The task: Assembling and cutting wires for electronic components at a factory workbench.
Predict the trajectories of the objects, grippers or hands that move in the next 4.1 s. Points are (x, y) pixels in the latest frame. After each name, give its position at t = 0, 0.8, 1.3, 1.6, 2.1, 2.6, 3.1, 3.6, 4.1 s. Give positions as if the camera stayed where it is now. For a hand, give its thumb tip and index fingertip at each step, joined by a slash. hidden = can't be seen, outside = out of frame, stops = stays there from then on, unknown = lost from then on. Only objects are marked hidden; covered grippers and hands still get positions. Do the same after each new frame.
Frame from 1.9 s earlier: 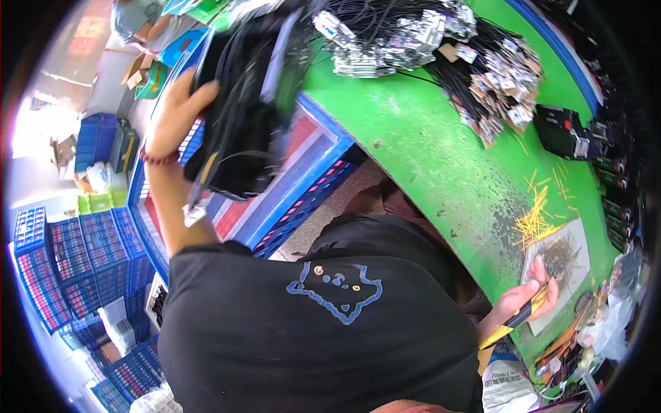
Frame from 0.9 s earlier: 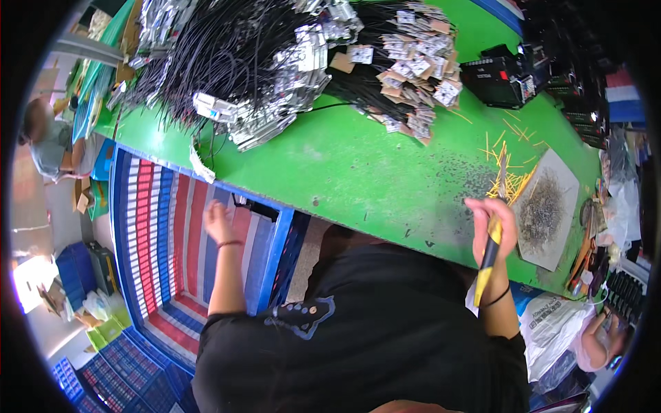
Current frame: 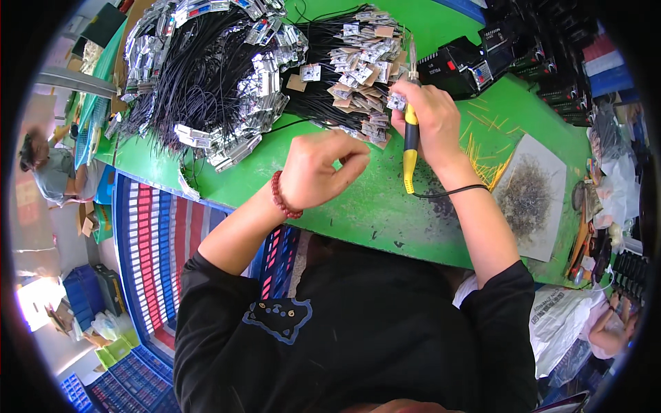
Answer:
yellow and black soldering iron: (411, 116) (456, 206) (488, 225) (485, 245) (511, 255) (525, 271) (534, 268) stops
small square circuit board with black wire: hidden hidden (447, 212) (461, 225) (443, 215) stops
left hand: (362, 158)/(362, 154) (344, 93)/(343, 88) (441, 211)/(446, 197) (390, 213)/(397, 207) (419, 212)/(425, 206) (463, 179)/(468, 174) (470, 172)/(474, 172) (463, 168)/(467, 164) (434, 161)/(437, 158)
right hand: (401, 109)/(396, 88) (432, 190)/(442, 178) (454, 217)/(474, 196) (463, 225)/(474, 212) (500, 237)/(507, 219) (529, 273)/(526, 243) (529, 247)/(534, 245) stops

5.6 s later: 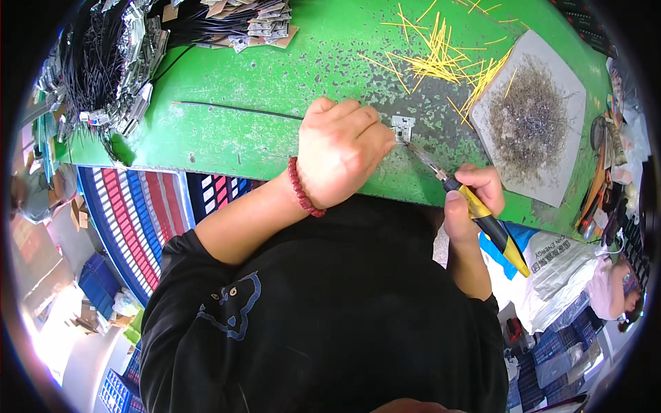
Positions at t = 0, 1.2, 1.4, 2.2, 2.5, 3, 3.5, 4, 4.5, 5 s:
yellow and black soldering iron: (470, 203) (441, 187) (440, 185) (479, 188) (474, 201) (466, 205) (464, 206) (449, 181) (461, 169) (461, 173)
silver strip component with black wires: hidden hidden hidden hidden hidden hidden hidden hidden (87, 126) (103, 113)
short yellow wire: hidden (386, 137) (377, 139) (369, 143) stops
short yellow wire: hidden hidden hidden (401, 81) hidden hidden hidden hidden (371, 138) (371, 138)
left hand: (383, 143)/(385, 138) (376, 140)/(377, 137) (360, 143)/(358, 141) (385, 67)/(382, 62) (374, 141)/(375, 134) (380, 139)/(380, 137) (382, 138)/(381, 137) (381, 147)/(378, 142) (137, 91)/(125, 81) (100, 119)/(87, 106)
right hand: (445, 195)/(460, 178) (414, 161)/(420, 139) (408, 161)/(420, 137) (471, 185)/(470, 138) (465, 196)/(461, 155) (448, 196)/(459, 181) (445, 195)/(456, 182) (422, 147)/(422, 128) (440, 139)/(447, 113) (439, 140)/(445, 116)

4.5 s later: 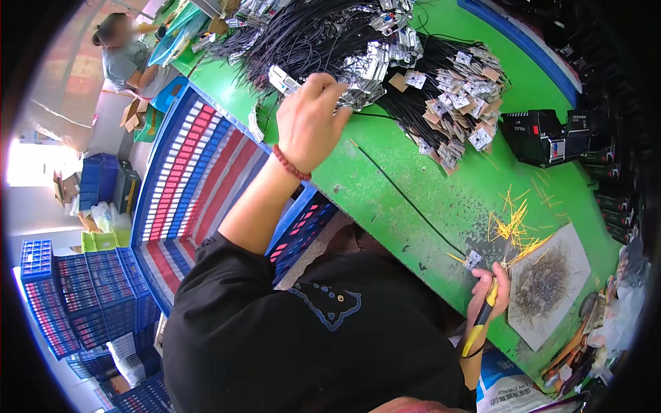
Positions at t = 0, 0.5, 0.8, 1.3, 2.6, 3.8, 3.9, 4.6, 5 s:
yellow and black soldering iron: (489, 299) (487, 301) (490, 301) (565, 409) (524, 306) (482, 287) (483, 287) (503, 302) (493, 308)
silver strip component with black wires: (288, 85) (291, 86) (286, 67) (485, 213) (487, 254) (386, 157) (385, 157) (393, 159) (399, 163)
left hand: (346, 111)/(346, 95) (282, 86)/(286, 66) (276, 75)/(275, 60) (429, 233)/(462, 235) (464, 246)/(486, 245) (459, 251)/(471, 242) (464, 255)/(477, 246) (463, 264)/(468, 262) (471, 266)/(474, 265)
right hand: (486, 276)/(497, 262) (485, 276)/(495, 263) (488, 277)/(498, 264) outside (499, 296)/(510, 288) (471, 261)/(481, 253) (471, 261)/(482, 254) (488, 273)/(507, 266) (481, 278)/(505, 275)

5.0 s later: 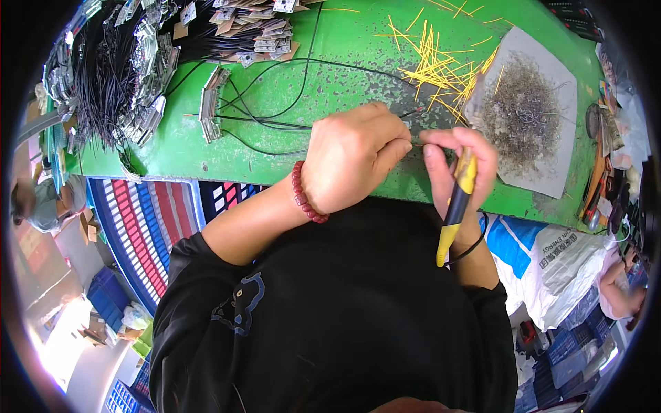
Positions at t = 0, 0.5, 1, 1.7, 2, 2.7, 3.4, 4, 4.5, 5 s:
yellow and black soldering iron: (465, 181) (470, 182) (468, 173) (551, 220) (548, 219) (550, 218) (545, 206) (479, 192) (484, 194) (478, 191)
left hand: (399, 142)/(400, 138) (401, 142)/(400, 142) (397, 151)/(397, 147) (386, 138)/(388, 134) (385, 138)/(384, 134) (386, 139)/(386, 136) (389, 137)/(390, 133) (393, 135)/(392, 130) stops
right hand: (425, 148)/(454, 129) (432, 156)/(459, 139) (442, 152)/(454, 127) (547, 200)/(552, 192) (543, 199)/(548, 191) (544, 200)/(547, 191) (542, 197)/(538, 188) (464, 179)/(470, 170) (469, 180)/(474, 171) (462, 177)/(469, 168)

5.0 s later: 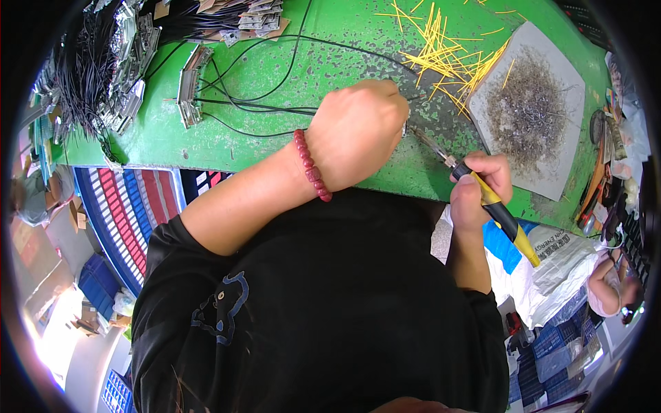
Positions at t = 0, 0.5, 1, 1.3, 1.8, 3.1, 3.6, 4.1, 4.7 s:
yellow and black soldering iron: (477, 189) (481, 189) (487, 175) (488, 133) (482, 171) (487, 177) (488, 196) (477, 197) (478, 198)
left hand: (393, 120)/(384, 120) (394, 120)/(383, 120) (396, 126)/(387, 120) (400, 129)/(405, 117) (400, 121)/(402, 119) (388, 135)/(386, 132) (388, 127)/(387, 125) stops
right hand: (461, 173)/(469, 164) (471, 177)/(476, 166) (465, 142)/(471, 123) (435, 99)/(463, 72) (434, 137)/(472, 123) (477, 159)/(474, 118) (473, 180)/(478, 166) (458, 182)/(467, 172) (455, 182)/(466, 171)

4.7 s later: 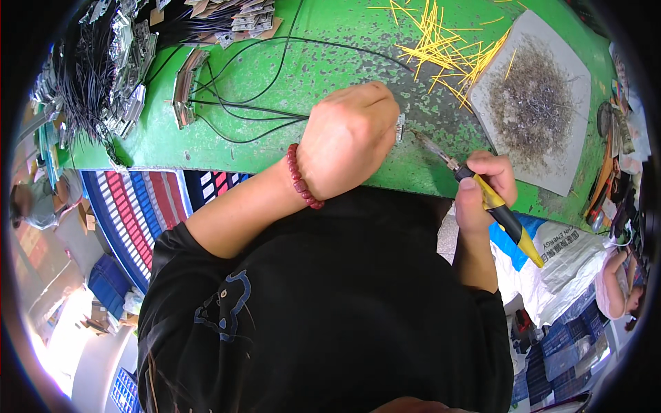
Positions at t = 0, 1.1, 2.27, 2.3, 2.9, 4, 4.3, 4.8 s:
yellow and black soldering iron: (482, 193) (481, 191) (427, 88) (435, 89) (521, 140) (496, 143) (425, 143) (458, 155)
left hand: (388, 123)/(387, 120) (390, 119)/(384, 117) (307, 26)/(298, 21) (305, 22)/(300, 15) (396, 95)/(392, 85) (392, 117)/(389, 115) (378, 134)/(378, 129) (377, 123)/(379, 118)
right hand: (458, 177)/(470, 165) (457, 172)/(468, 160) (419, 74)/(403, 46) (420, 73)/(408, 43) (452, 106)/(501, 73) (443, 116)/(454, 93) (407, 138)/(393, 115) (428, 135)/(441, 97)

